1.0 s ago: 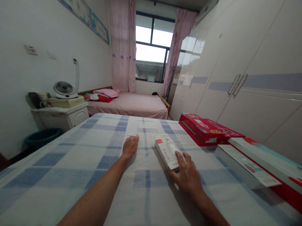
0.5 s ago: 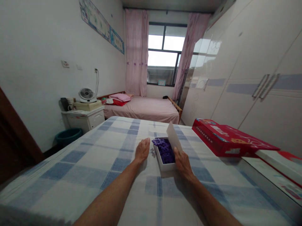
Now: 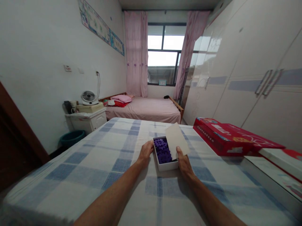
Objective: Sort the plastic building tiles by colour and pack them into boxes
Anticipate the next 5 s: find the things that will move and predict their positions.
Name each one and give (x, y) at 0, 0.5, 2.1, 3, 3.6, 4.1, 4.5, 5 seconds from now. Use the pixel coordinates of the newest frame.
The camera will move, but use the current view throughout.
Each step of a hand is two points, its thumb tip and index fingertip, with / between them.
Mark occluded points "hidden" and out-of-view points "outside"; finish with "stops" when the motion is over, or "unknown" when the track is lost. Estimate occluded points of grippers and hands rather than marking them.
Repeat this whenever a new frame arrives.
shallow white box base: (165, 156) (165, 153) (101, 151) (133, 153) (142, 163) (144, 164) (152, 157) (109, 129)
white lid with light bulb picture: (176, 141) (179, 140) (174, 145) (162, 146) (149, 161) (151, 159) (155, 153) (110, 125)
bunch of purple tiles: (162, 151) (164, 147) (111, 158) (107, 159) stops
right hand: (178, 146)/(174, 144) (178, 146)/(175, 144) (174, 152)/(167, 152) (164, 162)/(160, 147) (166, 170)/(155, 156) (163, 154)/(159, 151) (164, 153)/(161, 149) (162, 156)/(161, 154)

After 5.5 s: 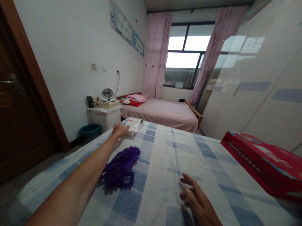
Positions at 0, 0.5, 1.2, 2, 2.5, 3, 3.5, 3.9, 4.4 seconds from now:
left hand: (131, 126)/(125, 123) (138, 130)/(128, 123) (135, 130)/(128, 124) (139, 138)/(137, 132) (198, 206)/(196, 190) (184, 187)/(184, 181) stops
right hand: (187, 184)/(182, 176) (186, 185)/(181, 177) (186, 186)/(180, 178) (184, 188)/(178, 179) (276, 205)/(271, 184) outside outside outside outside

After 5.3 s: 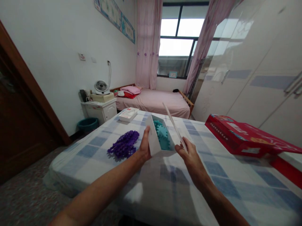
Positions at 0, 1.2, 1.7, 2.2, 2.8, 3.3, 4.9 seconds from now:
deep white box base: (159, 137) (123, 131) (123, 123) (123, 114) (166, 146) (167, 146) (166, 127)
white lid with teal and pink print: (175, 127) (185, 138) (183, 138) (183, 139) (173, 137) (175, 139) (167, 119)
bunch of teal tiles: (162, 135) (129, 139) (132, 139) (136, 139) stops
left hand: (149, 126)/(163, 129) (130, 123)/(129, 128) unknown
right hand: (177, 144)/(182, 137) (187, 150)/(191, 145) (187, 151)/(189, 145) (185, 150)/(188, 144) (180, 151)/(184, 143) (179, 152)/(186, 144) (173, 125)/(171, 118)

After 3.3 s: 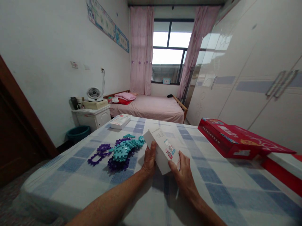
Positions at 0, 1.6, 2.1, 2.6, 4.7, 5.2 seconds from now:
deep white box base: (159, 153) (158, 133) (135, 124) stops
white lid with teal and pink print: (166, 146) (159, 125) (136, 119) stops
red box base with white interior: (283, 176) hidden hidden hidden hidden (214, 214)
large white lid with red and blue pattern: (289, 163) hidden hidden hidden hidden (230, 183)
left hand: (153, 141)/(157, 139) (158, 151)/(158, 150) unknown
right hand: (171, 160)/(178, 151) (165, 131)/(163, 124) (138, 119)/(139, 118) (146, 131)/(145, 132) unknown

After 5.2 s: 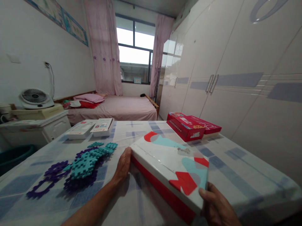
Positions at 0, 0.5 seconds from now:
red box base with white interior: (163, 192) (169, 186)
large white lid with red and blue pattern: (171, 163) (174, 151)
right hand: (203, 185)/(193, 178) (206, 165)/(201, 156)

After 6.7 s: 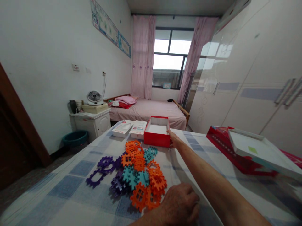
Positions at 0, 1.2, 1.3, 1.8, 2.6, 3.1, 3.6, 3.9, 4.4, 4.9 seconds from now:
large white lid with red and blue pattern: (260, 151) (220, 131) (200, 128) (159, 125) stops
red printed carton: (234, 151) (234, 151) (234, 151) (234, 151) (244, 149) (244, 150) (244, 150) (251, 167) (258, 202) (259, 199)
left hand: (197, 208)/(196, 205) (193, 204)/(197, 205) (193, 204)/(196, 204) (191, 204)/(196, 201) (194, 202)/(197, 205) (192, 201)/(196, 203) (193, 201)/(196, 204) (193, 201)/(197, 204) (238, 225)/(256, 213) (238, 208)/(243, 205)

